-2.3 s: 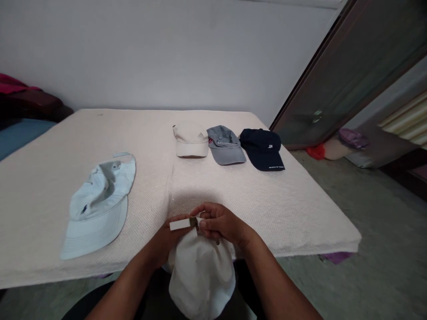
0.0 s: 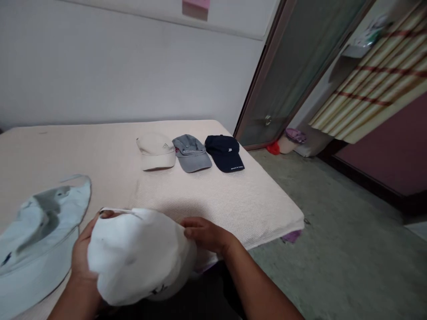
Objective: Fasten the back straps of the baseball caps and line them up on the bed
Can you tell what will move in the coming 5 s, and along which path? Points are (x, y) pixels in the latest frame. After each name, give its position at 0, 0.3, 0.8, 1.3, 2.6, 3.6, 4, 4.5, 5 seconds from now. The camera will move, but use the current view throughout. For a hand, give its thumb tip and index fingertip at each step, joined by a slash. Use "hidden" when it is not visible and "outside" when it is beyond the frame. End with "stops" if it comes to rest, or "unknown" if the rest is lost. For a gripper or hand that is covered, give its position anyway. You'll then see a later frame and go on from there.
white cap with CK logo: (141, 255) (185, 224) (236, 200) (224, 197) stops
light blue polo cap: (39, 244) (39, 244) (39, 244) (39, 244) (131, 264) (137, 288) (140, 289) (142, 290) (139, 295)
left hand: (108, 217)/(109, 216) (139, 212)/(148, 201) (157, 217)/(161, 212) (112, 221)/(118, 220) (80, 245)/(88, 249) (118, 250)/(130, 247) (130, 250)/(138, 235) (134, 246)/(140, 244) (134, 243)/(139, 246)
right hand: (184, 232)/(176, 234) (218, 208)/(213, 206) (262, 194)/(258, 193) (246, 194)/(242, 187) (143, 233)/(140, 222) (167, 225)/(162, 222) (176, 212)/(170, 212) (158, 225)/(159, 240) (150, 239)/(155, 252)

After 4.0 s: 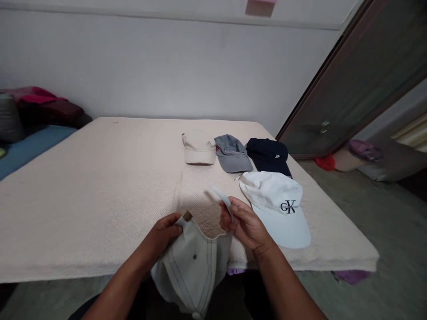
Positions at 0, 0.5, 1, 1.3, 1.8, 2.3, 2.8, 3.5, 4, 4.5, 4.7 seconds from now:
light blue polo cap: (192, 265) (192, 266) (190, 270) (191, 270) (192, 271) (191, 272) (192, 276) (193, 284) stops
left hand: (184, 228)/(190, 218) (189, 226)/(192, 226) (189, 223)/(191, 228) (191, 225)/(193, 229) (194, 228)/(197, 233) (194, 228)/(196, 232) (196, 231)/(197, 236) (197, 242)/(195, 249) stops
right hand: (230, 206)/(223, 205) (212, 214)/(210, 228) (205, 224)/(206, 237) (205, 228)/(205, 239) (204, 233)/(206, 244) (202, 233)/(209, 248) (202, 237)/(208, 243) (205, 247)/(209, 248) (203, 246)/(206, 248) (202, 244)/(202, 244) (202, 248)/(204, 247)

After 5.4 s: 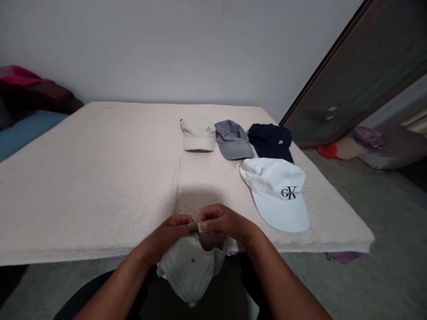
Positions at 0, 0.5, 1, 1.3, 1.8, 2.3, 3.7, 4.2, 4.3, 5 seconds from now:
light blue polo cap: (191, 266) (191, 265) (189, 269) (190, 260) (190, 262) (191, 263) (189, 262) (175, 226) (184, 225) (208, 199)
left hand: (196, 226)/(193, 232) (196, 225)/(197, 230) (194, 228)/(200, 232) (189, 219)/(194, 221) (190, 223)/(190, 224) (192, 221)/(191, 229) (189, 221)/(187, 229) (153, 182)/(163, 179) (156, 180)/(167, 178) (189, 184)/(189, 177)
right hand: (201, 227)/(203, 228) (200, 225)/(202, 225) (198, 229)/(188, 219) (204, 209)/(198, 215) (202, 220)/(202, 224) (197, 221)/(200, 222) (202, 217)/(197, 215) (214, 217)/(205, 209) (215, 202)/(210, 197) unknown

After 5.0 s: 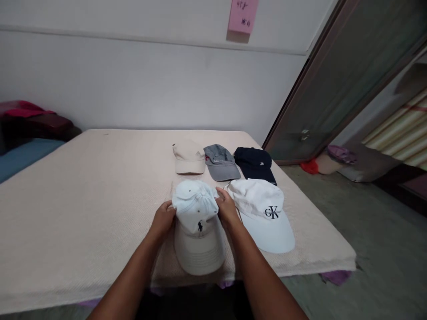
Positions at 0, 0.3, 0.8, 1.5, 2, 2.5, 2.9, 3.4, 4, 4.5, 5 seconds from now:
light blue polo cap: (198, 223) (198, 223) (196, 225) (196, 225) (196, 225) (196, 225) (195, 223) (196, 227) (192, 233) (175, 244) (185, 249)
left hand: (179, 208)/(180, 201) (175, 212)/(166, 198) (131, 284)/(43, 197) (142, 286)/(62, 207) (159, 213)/(158, 233) (171, 210)/(170, 223) (177, 205)/(176, 216) (169, 202)/(172, 203) (169, 199)/(176, 196) (160, 197)/(167, 189) (180, 210)/(186, 200)

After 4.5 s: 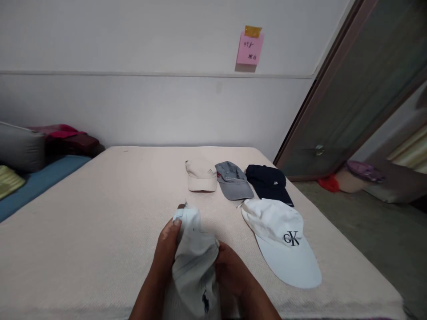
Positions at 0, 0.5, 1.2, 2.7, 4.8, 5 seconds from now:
light blue polo cap: (194, 269) (204, 275) (215, 288) (219, 301) (114, 241) (117, 246)
left hand: (181, 219)/(185, 209) (198, 233)/(203, 221) (217, 243)/(225, 243) (221, 251)/(227, 250) (160, 208)/(159, 203) (193, 227)/(194, 223)
right hand: (212, 260)/(203, 246) (229, 233)/(226, 225) (224, 239)/(217, 232) (224, 238)/(219, 244) (221, 245)/(219, 243) (224, 244)/(222, 243)

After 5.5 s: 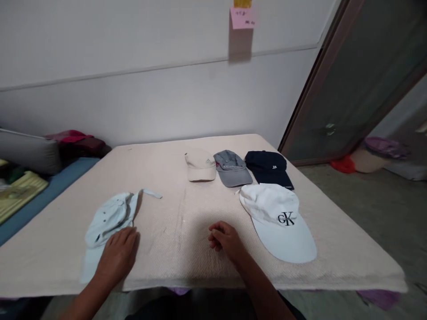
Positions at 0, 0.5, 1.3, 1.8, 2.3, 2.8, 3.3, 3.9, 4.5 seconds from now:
white cap with CK logo: (278, 217) (278, 217) (278, 217) (278, 217) (285, 222) (211, 206) (193, 207) (203, 241) (199, 252)
left hand: (132, 244)/(138, 234) (148, 219)/(145, 214) (242, 206)/(237, 201) (248, 194)/(247, 195) (260, 201)/(263, 200) (187, 219)/(186, 219) (165, 223)/(164, 220) (173, 212)/(173, 207) (181, 214)/(181, 200)
right hand: (213, 231)/(211, 230) (209, 234)/(207, 232) (212, 253)/(208, 255) (221, 257)/(213, 258) (215, 254)/(208, 254) (219, 258)/(216, 261) (236, 209)/(230, 205) (222, 221)/(216, 214) (217, 230)/(211, 225)

